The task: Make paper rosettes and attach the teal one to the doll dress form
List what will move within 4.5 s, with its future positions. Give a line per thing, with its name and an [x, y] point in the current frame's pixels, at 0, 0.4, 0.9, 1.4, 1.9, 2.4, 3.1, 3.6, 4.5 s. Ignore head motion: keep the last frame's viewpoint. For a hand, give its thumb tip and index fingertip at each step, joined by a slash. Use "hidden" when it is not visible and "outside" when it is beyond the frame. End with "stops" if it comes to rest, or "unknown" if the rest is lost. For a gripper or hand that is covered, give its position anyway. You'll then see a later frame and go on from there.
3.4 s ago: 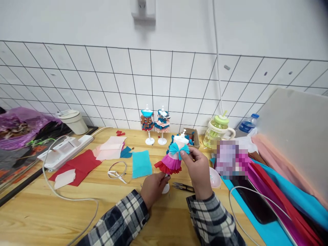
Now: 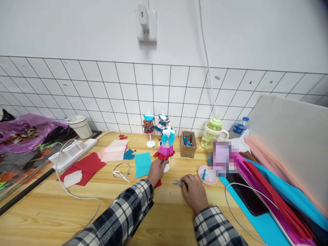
teal pleated paper rosette: [168, 139] [164, 145] stops
red paper strip: [158, 183] [158, 183] [154, 192] [163, 190] [161, 200] [156, 203] [155, 212] [156, 206] [166, 220]
black thread snips: [178, 183] [180, 184] [186, 193] [186, 193] [186, 193] [186, 193] [186, 193] [181, 186] [173, 192]
left hand: [167, 161]/[167, 163] [165, 165]/[162, 164] [154, 189]/[155, 184] [156, 186]/[156, 171] [161, 191]/[159, 190] [155, 184]/[155, 183] [158, 187]/[158, 182] [161, 200]/[159, 183] [169, 215]/[163, 179]
right hand: [185, 182]/[181, 183] [183, 183]/[182, 182] [159, 191]/[161, 185] [171, 186]/[170, 184] [170, 185]/[169, 183] [165, 205]/[164, 204] [165, 208]/[162, 211] [185, 183]/[186, 182] [171, 192]/[174, 187]

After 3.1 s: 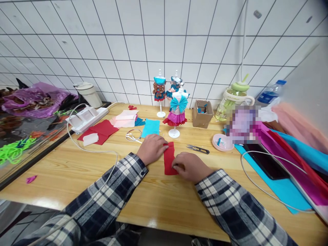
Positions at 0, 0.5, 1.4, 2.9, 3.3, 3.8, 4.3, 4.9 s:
red paper strip: [170, 159] [171, 156] [180, 168] [173, 151] [170, 152] [171, 156] [174, 153] [177, 154]
black thread snips: [198, 149] [194, 146] [186, 149] [190, 146] [185, 149] [185, 152] [189, 149] [187, 149]
left hand: [168, 149]/[168, 145] [171, 160]/[169, 147] [180, 171]/[174, 142] [179, 159]/[181, 154] [177, 159]/[176, 162] [177, 161]/[177, 166] [179, 162]/[174, 139] [179, 156]/[182, 156]
right hand: [176, 165]/[173, 168] [195, 147]/[197, 147] [181, 153]/[184, 151] [191, 140]/[184, 148] [176, 154]/[177, 145] [176, 157]/[174, 150] [180, 153]/[181, 153] [177, 153]/[178, 152]

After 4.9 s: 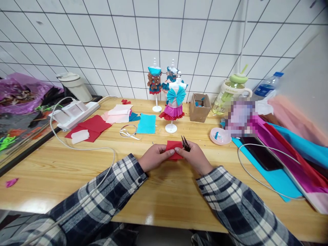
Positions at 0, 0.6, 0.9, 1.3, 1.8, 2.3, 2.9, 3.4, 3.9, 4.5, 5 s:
left hand: [176, 151]/[179, 152] [172, 147]/[173, 146] [174, 149]/[173, 144] [176, 154]/[176, 149] [173, 146]/[170, 146] [174, 149]/[172, 145] [166, 141]/[171, 139] [174, 148]/[175, 150] [172, 145]/[175, 154] [175, 147]/[175, 140] [175, 150]/[172, 147]
right hand: [174, 149]/[176, 147] [174, 151]/[176, 147] [174, 151]/[175, 144] [179, 145]/[180, 146] [177, 146]/[179, 147] [176, 147]/[179, 147] [180, 150]/[178, 149] [181, 143]/[178, 141] [178, 144]/[180, 144] [179, 144]/[179, 144] [179, 147]/[180, 144]

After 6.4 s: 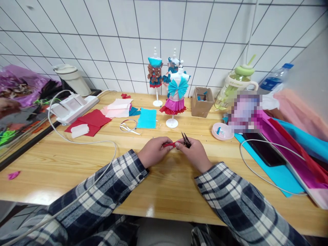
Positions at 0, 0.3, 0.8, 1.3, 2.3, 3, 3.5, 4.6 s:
red paper strip: [171, 145] [174, 144] [170, 137] [172, 139] [173, 141] [166, 138] [165, 135] [168, 139]
black thread snips: [186, 141] [184, 140] [176, 143] [176, 144] [177, 144] [183, 144] hidden [188, 146]
left hand: [174, 147]/[174, 147] [174, 145]/[171, 152] [173, 139]/[170, 144] [174, 141]/[170, 145] [175, 143]/[173, 147] [168, 135]/[169, 138] [170, 137]/[164, 135] [168, 137]/[166, 140]
right hand: [175, 144]/[176, 146] [177, 142]/[177, 143] [177, 143]/[175, 151] [176, 144]/[176, 151] [176, 144]/[178, 152] [179, 146]/[178, 142] [179, 139]/[176, 134] [191, 125]/[190, 124]

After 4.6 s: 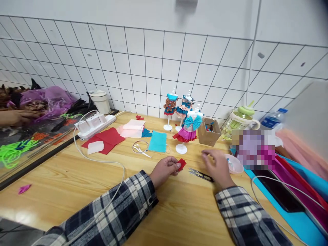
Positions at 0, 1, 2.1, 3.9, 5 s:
red paper strip: [181, 165] [194, 172] [194, 175] [201, 181] [201, 181]
black thread snips: [201, 175] hidden hidden [194, 162] [199, 163]
thin white tape roll: [141, 147] [141, 147] [141, 147] [133, 138] [174, 166]
left hand: [183, 164]/[178, 165] [191, 178]/[186, 168] [187, 168]/[176, 179] [138, 137]/[134, 139] [184, 172]/[181, 173]
right hand: [203, 153]/[202, 151] [185, 169]/[194, 177] [199, 163]/[191, 156] [196, 163]/[194, 158] [185, 172]/[183, 171]

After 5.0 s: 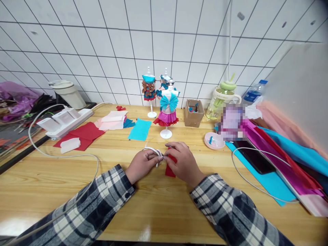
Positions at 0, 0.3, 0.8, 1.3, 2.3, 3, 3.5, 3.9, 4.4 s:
black thread snips: [178, 147] [179, 147] [179, 147] [179, 147] [179, 147] [179, 147] [178, 146] [182, 143] [165, 151]
thin white tape roll: [153, 154] [150, 151] [151, 152] [153, 154] [156, 152] [157, 147] [155, 147] [155, 147] [158, 149]
left hand: [164, 158]/[162, 159] [160, 153]/[161, 154] [160, 155]/[163, 155] [162, 154]/[161, 159] [161, 160]/[166, 161] [158, 157]/[163, 153] [157, 153]/[161, 147] [157, 150]/[160, 150] [159, 153]/[161, 155]
right hand: [165, 157]/[164, 157] [164, 158]/[164, 158] [162, 159]/[163, 160] [166, 157]/[165, 152] [170, 154]/[168, 155] [173, 152]/[173, 158] [181, 147]/[180, 144] [183, 148]/[180, 145] [168, 152]/[167, 160]

